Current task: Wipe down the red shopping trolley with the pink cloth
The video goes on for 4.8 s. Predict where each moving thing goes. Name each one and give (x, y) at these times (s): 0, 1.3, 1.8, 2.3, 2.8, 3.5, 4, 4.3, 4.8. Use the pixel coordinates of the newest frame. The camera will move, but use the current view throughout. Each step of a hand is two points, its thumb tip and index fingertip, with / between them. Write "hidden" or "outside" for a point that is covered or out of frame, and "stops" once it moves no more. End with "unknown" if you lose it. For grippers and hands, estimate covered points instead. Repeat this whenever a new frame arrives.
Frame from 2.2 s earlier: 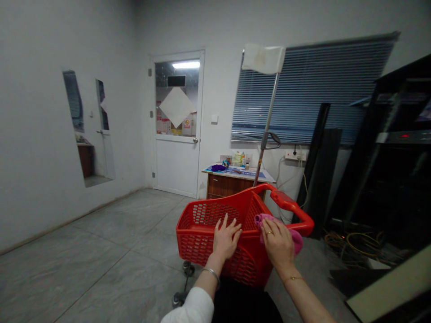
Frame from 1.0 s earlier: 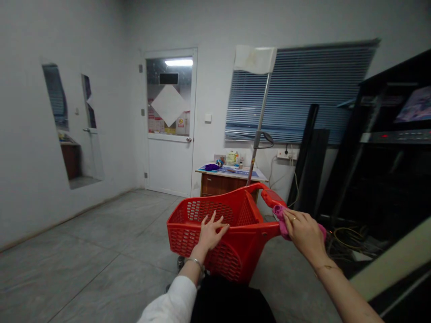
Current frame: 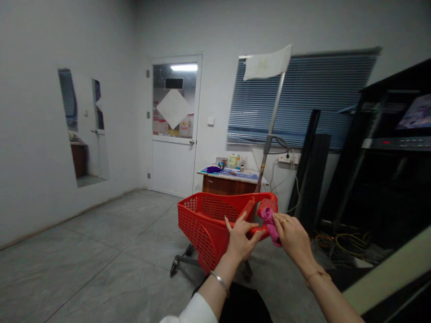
red shopping trolley: (224, 229) (241, 242) (244, 241) (247, 239) (245, 236) (242, 238) (236, 243) stops
pink cloth: (271, 224) (252, 215) (253, 216) (261, 215) (260, 216) (267, 220) (243, 217) (267, 225) (252, 220)
left hand: (263, 231)/(262, 228) (239, 217)/(240, 209) (238, 218)/(241, 209) (240, 217)/(244, 210) (239, 216)/(242, 209) (232, 217)/(238, 211) (229, 219)/(229, 208) (229, 221)/(232, 210) (229, 221)/(232, 212)
right hand: (273, 219)/(272, 216) (253, 220)/(251, 212) (253, 222)/(251, 214) (260, 223)/(258, 214) (261, 221)/(261, 212) (270, 222)/(270, 216) (245, 223)/(244, 215) (270, 228)/(268, 219) (255, 227)/(252, 219)

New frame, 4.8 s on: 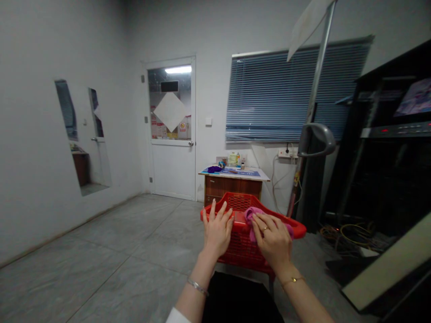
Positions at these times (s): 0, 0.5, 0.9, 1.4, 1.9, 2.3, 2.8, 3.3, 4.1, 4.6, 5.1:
pink cloth: (253, 216) (248, 216) (264, 217) (276, 221) (258, 218) (257, 217) (260, 219) (266, 221) (261, 219) (264, 218) (253, 217)
right hand: (256, 223)/(254, 215) (251, 225)/(247, 217) (266, 225)/(262, 218) (282, 226)/(278, 219) (262, 227)/(259, 220) (261, 223)/(259, 214) (264, 221)/(259, 215) (267, 223)/(264, 218) (263, 221)/(259, 216) (267, 221)/(264, 218) (257, 223)/(253, 218)

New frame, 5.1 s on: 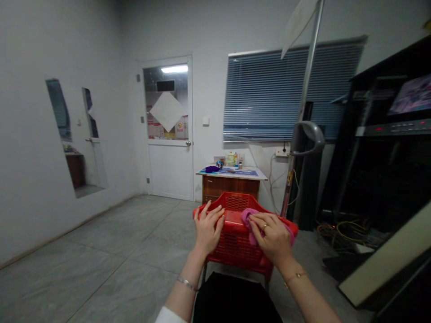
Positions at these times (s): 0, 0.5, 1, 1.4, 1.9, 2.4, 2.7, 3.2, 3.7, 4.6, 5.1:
pink cloth: (250, 217) (245, 217) (253, 216) (262, 220) (251, 218) (246, 216) (266, 221) (248, 217) (267, 218) (250, 216) (264, 217)
right hand: (254, 223)/(250, 218) (247, 222)/(244, 218) (254, 221)/(251, 216) (264, 223)/(261, 218) (255, 223)/(250, 218) (250, 223)/(246, 216) (270, 222)/(266, 218) (253, 222)/(248, 216) (270, 219)/(268, 215) (253, 220)/(251, 214) (265, 216)/(265, 214)

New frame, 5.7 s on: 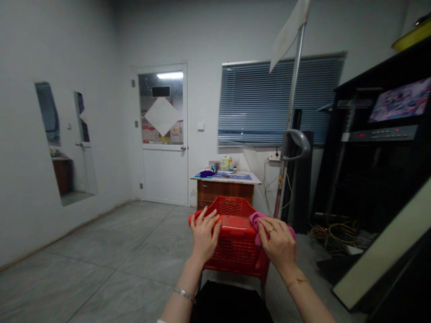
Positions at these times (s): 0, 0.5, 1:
pink cloth: (257, 222) (258, 223) (241, 222)
right hand: (259, 226)/(256, 219) (261, 229)/(257, 221) (244, 228)/(240, 221)

